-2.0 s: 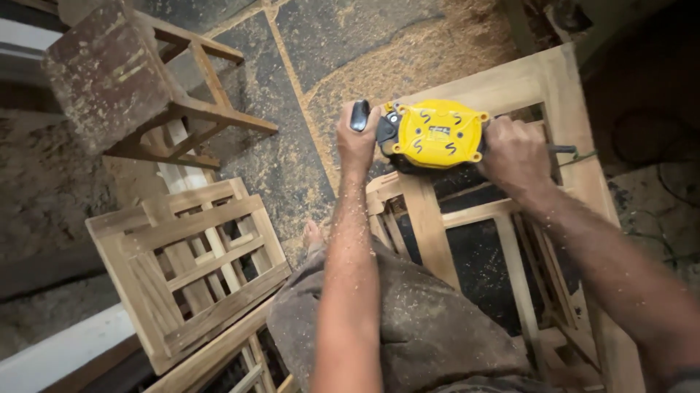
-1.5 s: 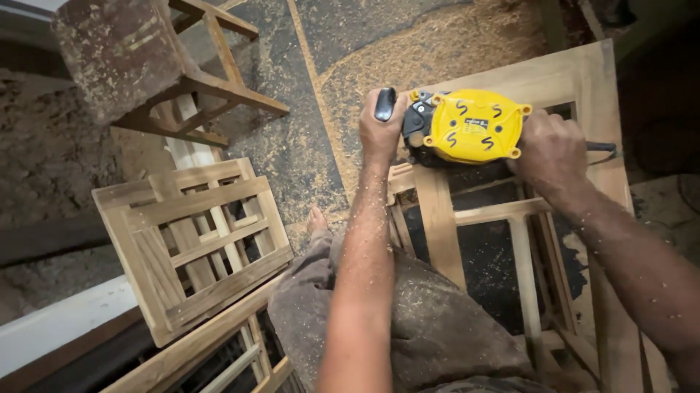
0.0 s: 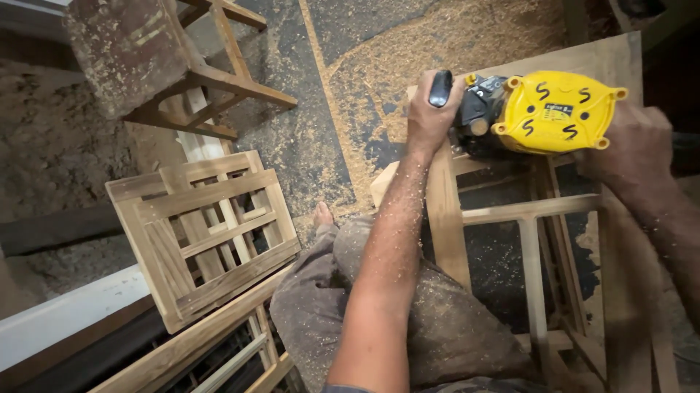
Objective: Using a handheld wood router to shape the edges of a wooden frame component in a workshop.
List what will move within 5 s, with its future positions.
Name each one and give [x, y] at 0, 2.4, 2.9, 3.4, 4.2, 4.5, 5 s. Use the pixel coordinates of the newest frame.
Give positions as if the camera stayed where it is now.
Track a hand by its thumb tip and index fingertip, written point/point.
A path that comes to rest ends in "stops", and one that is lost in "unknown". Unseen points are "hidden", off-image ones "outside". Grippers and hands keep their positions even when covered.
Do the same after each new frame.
yellow and black handheld wood router: [538, 116] [664, 91] [672, 90] [684, 115] [682, 178] [683, 199] [680, 214]
left hand: [461, 83]/[447, 76] [582, 62]/[557, 42] [589, 59]/[557, 57] [594, 77]/[557, 74] [605, 127]/[571, 121] [612, 144]/[576, 133] [616, 153]/[580, 140]

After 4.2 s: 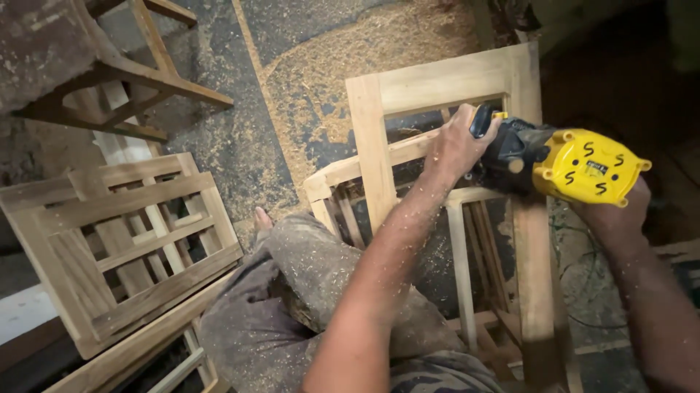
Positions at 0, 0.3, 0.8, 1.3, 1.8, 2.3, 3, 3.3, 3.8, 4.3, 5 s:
yellow and black handheld wood router: [559, 163] [561, 180] [559, 193] [551, 193] [521, 196] [494, 200] [447, 203] [431, 207] [403, 208] [394, 149] [403, 111]
left hand: [499, 120]/[475, 115] [505, 134]/[479, 126] [509, 142]/[483, 133] [504, 140]/[481, 132] [473, 145]/[454, 139] [444, 152]/[427, 146] [410, 159]/[396, 151] [394, 162]/[381, 158] [368, 165]/[356, 160] [354, 111]/[343, 108] [365, 68]/[350, 68]
right hand: [561, 180]/[579, 165] [563, 194]/[578, 181] [555, 210]/[574, 194] [560, 217]/[562, 201] [529, 221]/[533, 206] [502, 222]/[513, 205] [473, 228]/[490, 213] [467, 231]/[476, 215] [451, 232]/[456, 218] [453, 170]/[452, 155] [467, 133]/[467, 123]

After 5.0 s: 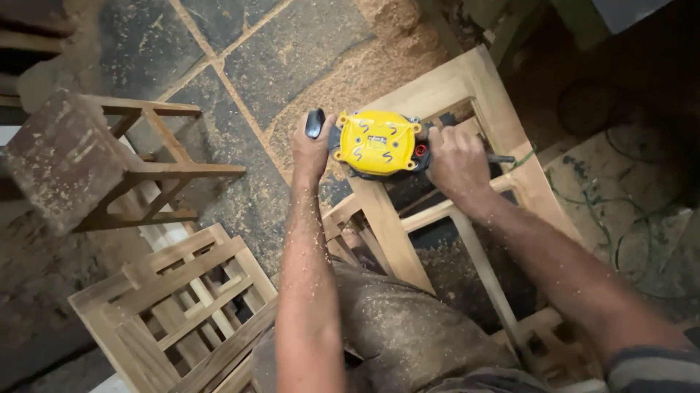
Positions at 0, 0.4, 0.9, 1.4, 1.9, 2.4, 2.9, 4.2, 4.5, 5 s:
yellow and black handheld wood router: [377, 145] [451, 113] [503, 89] [521, 122] [543, 173] [540, 179] [472, 202] [403, 233] [393, 215] [419, 202]
left hand: [334, 118]/[323, 121] [394, 89]/[382, 91] [436, 69]/[417, 78] [453, 98]/[434, 105] [479, 140]/[458, 143] [481, 145]/[460, 144] [423, 167]/[408, 165] [362, 200]/[349, 194] [353, 185]/[342, 180] [368, 173]/[355, 158]
right hand: [440, 149]/[437, 140] [490, 139]/[503, 111] [507, 130]/[524, 76] [550, 142]/[554, 123] [560, 192]/[569, 176] [567, 206]/[566, 190] [504, 226]/[515, 214] [452, 258]/[456, 228] [451, 233]/[448, 213] [473, 232]/[481, 210]

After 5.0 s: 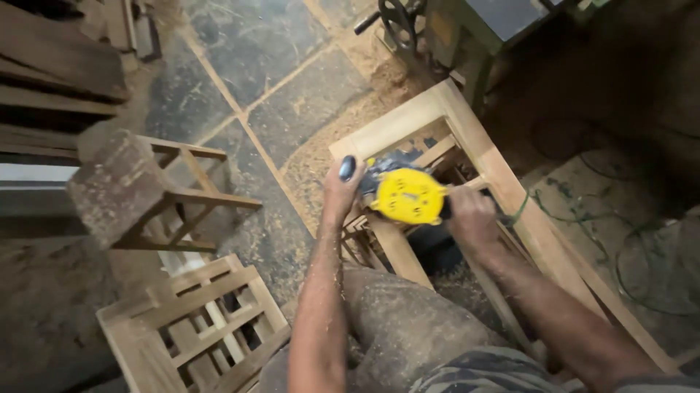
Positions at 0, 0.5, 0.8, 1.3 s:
yellow and black handheld wood router: [402, 191] [642, 102] outside outside
left hand: [360, 169]/[350, 160] [231, 217]/[226, 197] [203, 242]/[198, 230] [205, 268]/[195, 258]
right hand: [450, 214]/[453, 193] [584, 193]/[582, 185] outside outside

